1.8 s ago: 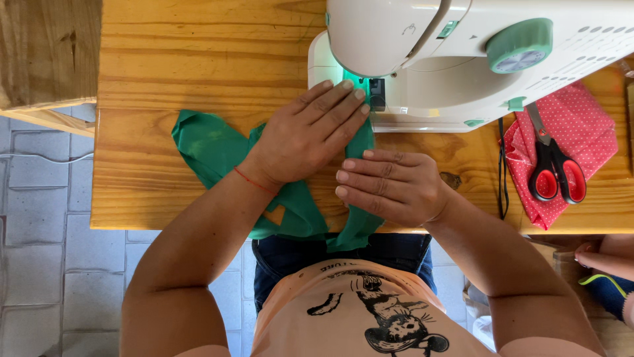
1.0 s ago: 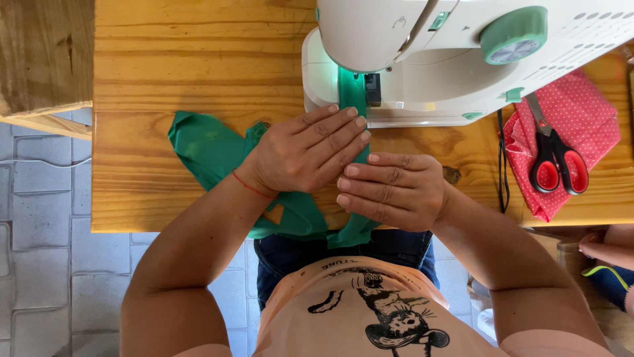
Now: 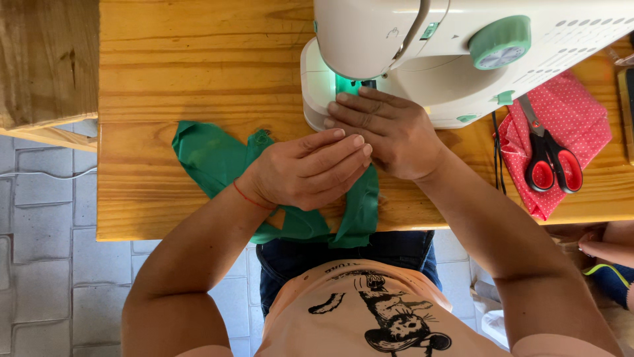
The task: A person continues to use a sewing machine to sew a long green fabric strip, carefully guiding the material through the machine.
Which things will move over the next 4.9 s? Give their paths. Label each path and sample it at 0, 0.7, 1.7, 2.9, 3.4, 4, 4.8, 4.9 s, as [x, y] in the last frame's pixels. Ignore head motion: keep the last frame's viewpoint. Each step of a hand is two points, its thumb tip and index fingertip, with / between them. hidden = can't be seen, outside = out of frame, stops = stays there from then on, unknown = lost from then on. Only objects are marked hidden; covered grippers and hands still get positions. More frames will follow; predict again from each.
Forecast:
long green fabric strip: [304, 220] [299, 205] [301, 204] [301, 202] [300, 201] [298, 200] [302, 203] [302, 204]
left hand: [360, 153]/[372, 136] [346, 120]/[355, 105] [346, 127]/[359, 106] [352, 129]/[361, 106] [348, 119]/[361, 103] [347, 111]/[362, 96] [351, 134]/[366, 120] [354, 137]/[366, 124]
right hand: [351, 139]/[326, 122] [336, 171]/[333, 159] [347, 175]/[329, 170] [348, 174]/[332, 171] [343, 172]/[331, 169] [348, 170]/[331, 165] [353, 189]/[336, 182] [358, 192]/[336, 186]

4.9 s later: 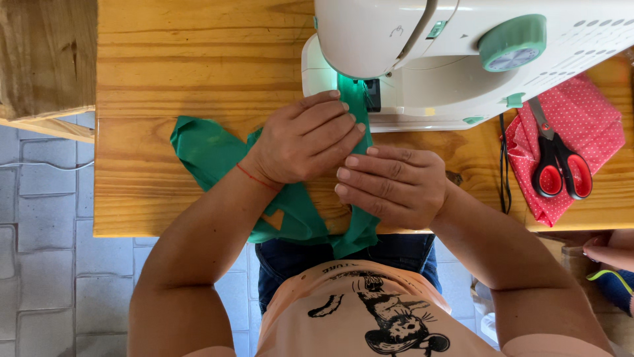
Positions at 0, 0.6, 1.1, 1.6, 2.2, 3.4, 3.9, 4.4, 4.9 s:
left hand: [354, 139]/[368, 126] [356, 143]/[366, 131] [356, 151]/[365, 125] [366, 167]/[381, 144] [353, 116]/[366, 102] [351, 119]/[362, 105] [350, 117]/[364, 100] [346, 111]/[362, 95] [351, 133]/[365, 120]
right hand: [357, 197]/[334, 190] [358, 196]/[333, 191] [361, 125]/[342, 111] [356, 149]/[333, 132] [346, 170]/[335, 161] [346, 175]/[334, 170] [346, 170]/[331, 165] [349, 166]/[330, 161] [357, 186]/[335, 176]

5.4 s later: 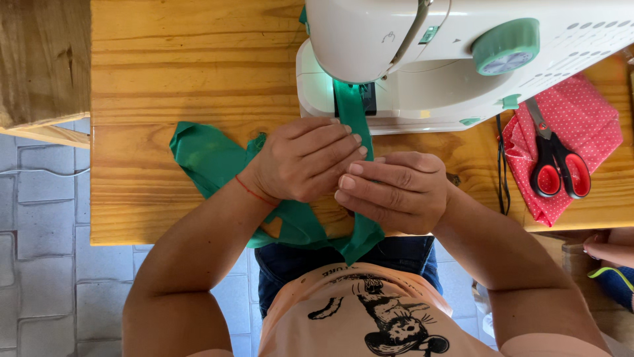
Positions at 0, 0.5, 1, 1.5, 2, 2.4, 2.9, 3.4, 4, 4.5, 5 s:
long green fabric strip: [298, 218] [298, 220] [300, 229] [299, 231] [293, 213] [291, 208] [290, 208] [290, 208] [291, 210] [297, 217] [297, 219]
left hand: [350, 160]/[368, 141] [341, 173]/[362, 156] [359, 175]/[370, 161] [363, 167]/[377, 153] [353, 143]/[372, 121] [341, 128]/[356, 109] [343, 128]/[356, 105] [335, 118]/[354, 100] [341, 111]/[354, 102] [353, 151]/[358, 142] [354, 169]/[362, 157]
right hand: [358, 190]/[341, 192] [357, 189]/[337, 195] [357, 129]/[329, 115] [359, 152]/[333, 139] [360, 159]/[339, 153] [349, 168]/[337, 159] [347, 168]/[335, 158] [343, 167]/[334, 158] [339, 173]/[333, 169] [357, 194]/[338, 195] [362, 190]/[339, 188]

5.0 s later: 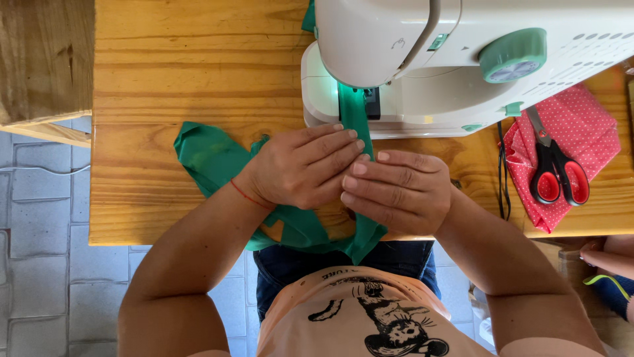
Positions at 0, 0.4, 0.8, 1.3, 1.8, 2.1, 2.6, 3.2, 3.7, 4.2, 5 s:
long green fabric strip: [301, 222] [301, 224] [301, 226] [297, 214] [294, 212] [294, 211] [293, 211] [301, 222] [301, 223] [302, 229] [297, 211]
left hand: [358, 173]/[366, 161] [360, 173]/[372, 157] [365, 182]/[379, 153] [363, 197]/[375, 142] [346, 136]/[358, 113] [346, 134]/[359, 110] [346, 130]/[357, 105] [359, 157]/[364, 153] [360, 167]/[366, 158] [370, 186]/[382, 161] [350, 135]/[363, 114]
right hand: [366, 195]/[343, 191] [366, 112]/[344, 96] [361, 135]/[332, 120] [358, 171]/[338, 166] [343, 182]/[334, 169] [340, 183]/[332, 167] [338, 183]/[331, 169] [360, 212]/[337, 208] [364, 163]/[343, 153] [358, 152]/[332, 135] [341, 183]/[333, 172]

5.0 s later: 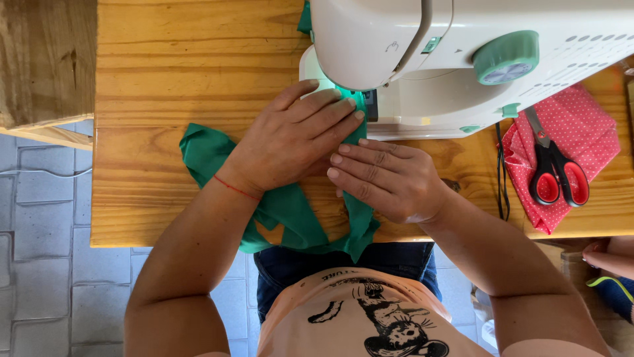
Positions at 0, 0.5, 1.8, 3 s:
left hand: [348, 137]/[360, 117] [347, 142]/[361, 116] [346, 128]/[362, 106] [364, 149]/[361, 149]
right hand: [338, 186]/[331, 174] [339, 186]/[330, 175] [334, 186]/[328, 172] [362, 137]/[351, 115]

